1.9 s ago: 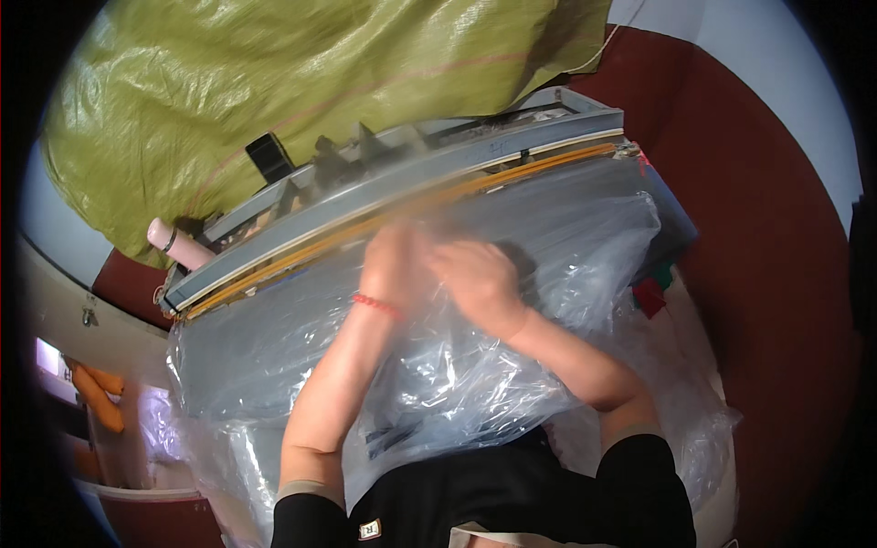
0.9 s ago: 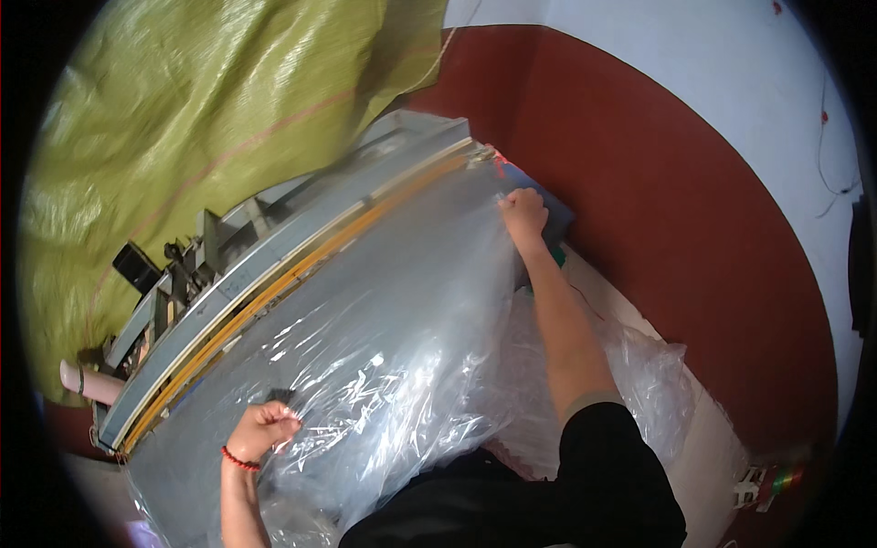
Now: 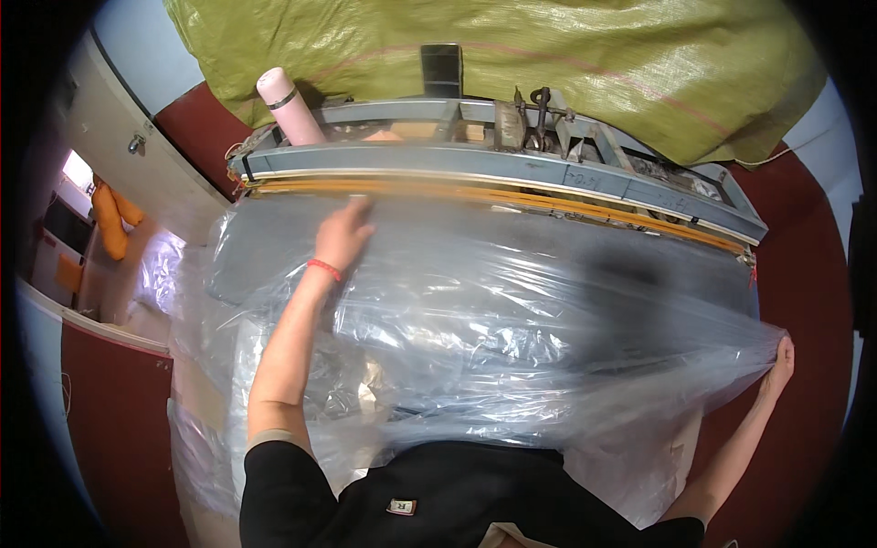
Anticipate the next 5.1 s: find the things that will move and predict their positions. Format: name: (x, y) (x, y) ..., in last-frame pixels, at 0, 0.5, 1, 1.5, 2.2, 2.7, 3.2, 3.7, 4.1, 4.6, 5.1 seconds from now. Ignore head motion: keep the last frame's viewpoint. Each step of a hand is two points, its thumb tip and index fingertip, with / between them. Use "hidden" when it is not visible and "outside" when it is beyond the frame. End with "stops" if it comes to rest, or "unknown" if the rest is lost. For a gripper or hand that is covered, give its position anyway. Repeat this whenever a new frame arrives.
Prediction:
large clear plastic bag: (480, 329) (517, 313) (514, 310) (482, 325) (506, 362) (525, 360) (488, 369) (476, 342) (478, 340) (480, 339) (517, 329)
left hand: (370, 226)/(366, 221) (304, 192)/(307, 197) (300, 186)/(302, 196) (287, 218)/(281, 218) (381, 323)/(374, 286) (415, 308)/(410, 291) (377, 316)/(376, 302) (332, 280)/(322, 265) (334, 239)/(334, 244) (345, 225)/(338, 224) (304, 190)/(307, 196)
right hand: (784, 339)/(782, 333) (730, 253)/(728, 256) (736, 249)/(738, 254) (653, 199)/(663, 186) (723, 306)/(724, 315) (725, 310)/(727, 317) (726, 311)/(729, 317) (730, 312)/(732, 322) (731, 312)/(732, 323) (735, 314)/(735, 323) (723, 256)/(723, 258)

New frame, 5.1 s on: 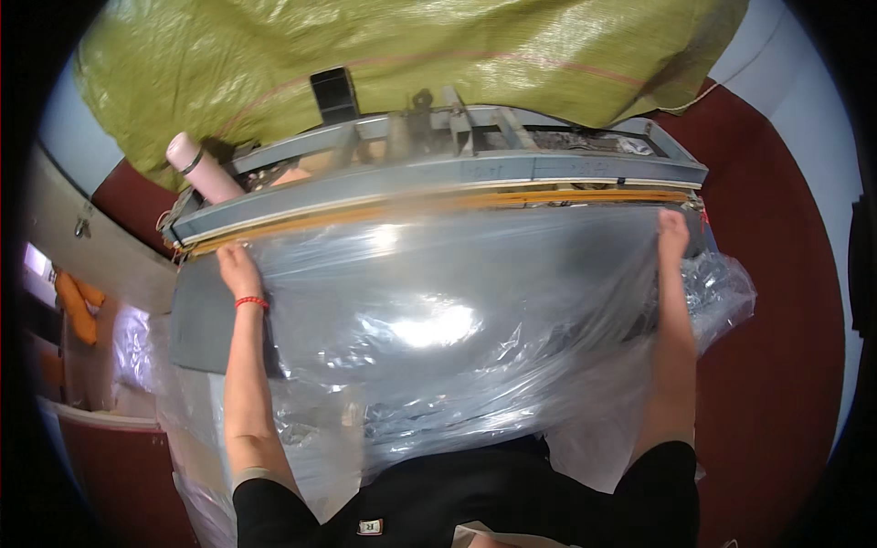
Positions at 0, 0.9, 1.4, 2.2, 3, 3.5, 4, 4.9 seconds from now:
large clear plastic bag: (459, 336) (464, 329) (498, 357) (426, 399) (394, 429) (404, 417) (412, 418) (443, 413)
left hand: (234, 244)/(238, 250) (229, 248)/(228, 250) (402, 434)/(403, 427) (297, 367)/(265, 319) (355, 296)/(350, 292) (365, 304)/(361, 297) (359, 309)/(345, 316) (264, 448)/(262, 442)
right hand: (666, 210)/(667, 212) (669, 211)/(681, 203) (724, 296)/(721, 294) (505, 261)/(514, 265) (378, 330)/(387, 306) (382, 313)/(388, 306) (375, 317)/(365, 285) (745, 299)/(736, 303)

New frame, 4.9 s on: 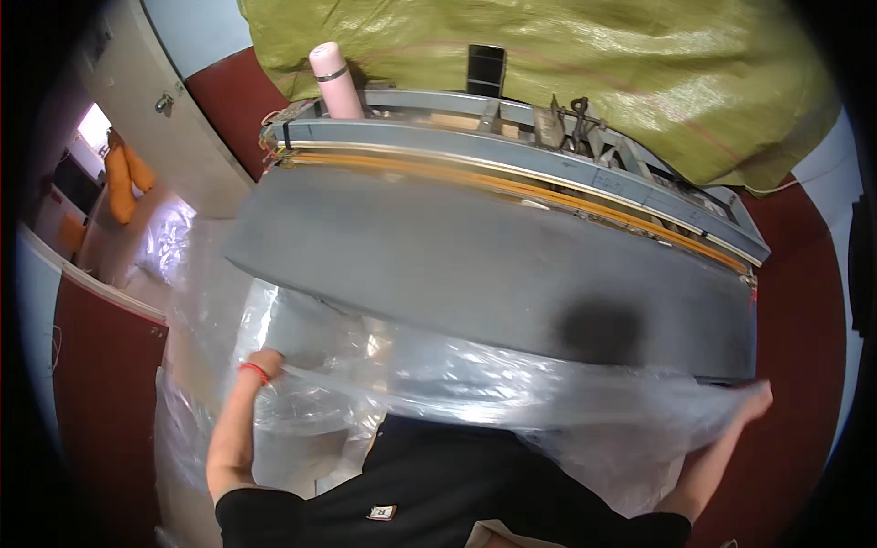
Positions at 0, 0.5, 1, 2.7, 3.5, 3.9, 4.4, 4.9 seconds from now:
large clear plastic bag: (486, 390) (453, 321) (487, 319) (485, 357) (462, 335) (465, 330) stops
left hand: (280, 372)/(280, 366) (272, 192)/(261, 177) (289, 201)/(280, 184) (306, 349)/(306, 342) (370, 250)/(369, 216) (400, 237)/(399, 205) (390, 211)/(388, 194) (387, 201)/(380, 197)
right hand: (764, 381)/(755, 382) (761, 345)/(757, 354) (756, 338)/(756, 348) (748, 324)/(748, 334) (749, 328)/(749, 338) (751, 331)/(750, 341) stops

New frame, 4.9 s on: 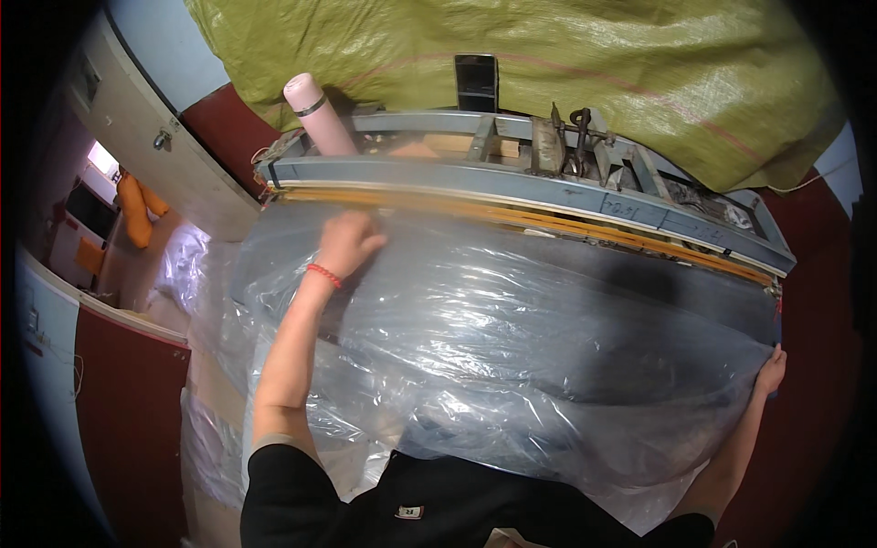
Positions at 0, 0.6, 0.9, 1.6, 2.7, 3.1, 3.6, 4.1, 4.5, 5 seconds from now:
large clear plastic bag: (473, 363) (473, 359) (546, 360) (571, 340) (557, 355) (416, 397) (478, 387) (560, 384) (601, 387) (553, 381)
left hand: (377, 237)/(369, 234) (372, 226)/(366, 220) (334, 211)/(335, 211) (306, 191)/(308, 197) (298, 231)/(298, 231) (269, 315)/(264, 310) (303, 393)/(302, 391) (192, 221)/(187, 213) (314, 219)/(307, 201) (619, 526)/(636, 515)
right hand: (780, 344)/(777, 352) (784, 351)/(777, 355) (793, 325)/(790, 323) (755, 273)/(753, 280) (788, 323)/(792, 321) (357, 271)/(357, 243) (726, 295)/(725, 295) (779, 349)/(779, 351) stops

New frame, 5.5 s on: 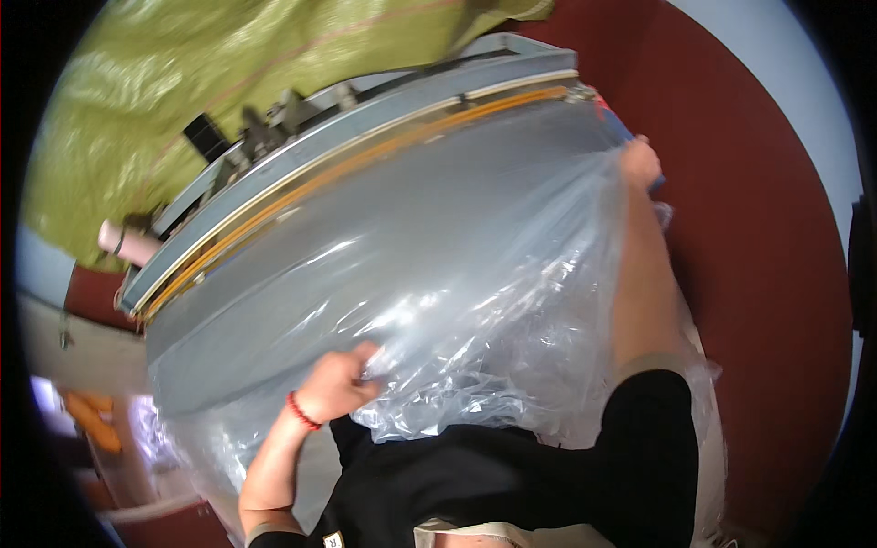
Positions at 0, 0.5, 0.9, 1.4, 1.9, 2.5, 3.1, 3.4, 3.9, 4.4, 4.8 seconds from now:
large clear plastic bag: (432, 322) (328, 379) (252, 369) (367, 367) (323, 376) (336, 360) (334, 331) (369, 300) (362, 284) (346, 295) (296, 353)
left hand: (378, 389)/(382, 361) (143, 447)/(133, 434) (72, 412)/(62, 398) (197, 397)/(184, 375) (205, 352)/(200, 353) (199, 323)/(194, 322) (153, 329)/(159, 326) (162, 315)/(170, 322) (157, 307)/(162, 315) (157, 317)/(159, 318) (155, 363)/(154, 361)
right hand: (633, 143)/(641, 146) (637, 141)/(643, 147) (641, 141)/(649, 147) (636, 141)/(643, 146) (644, 141)/(651, 145) (673, 147)/(668, 150) (647, 113)/(640, 114) (584, 101)/(586, 103) (581, 96)/(585, 100) (584, 95)/(585, 100) (537, 76)/(544, 59)

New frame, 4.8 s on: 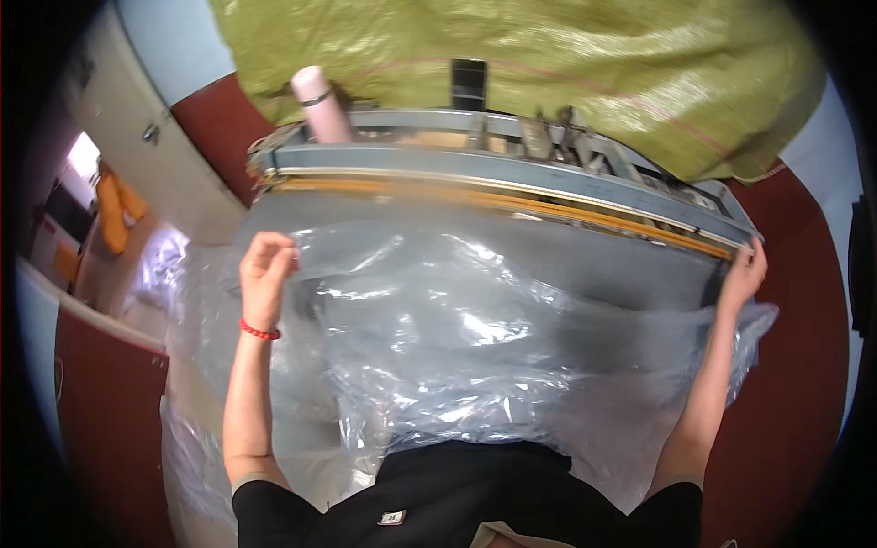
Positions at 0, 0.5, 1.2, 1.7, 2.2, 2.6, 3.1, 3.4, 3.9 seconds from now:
large clear plastic bag: (473, 342) (453, 367) (515, 339) (569, 347) (533, 354) (552, 343) (498, 361) (495, 364) (500, 353)
left hand: (288, 251)/(288, 248) (295, 348)/(290, 342) (191, 215)/(178, 210) (251, 219)/(246, 215) (588, 411)/(612, 375) (411, 336)/(476, 304) (384, 405)/(385, 408) (373, 403)/(372, 395) (463, 282)/(455, 252)
right hand: (743, 247)/(750, 237) (442, 261)/(446, 259) (764, 328)/(765, 339) (749, 321)/(752, 329) (747, 319)/(749, 325) (749, 318)/(752, 324) (751, 319)/(752, 325) (751, 319)/(752, 326) (761, 325)/(759, 330)

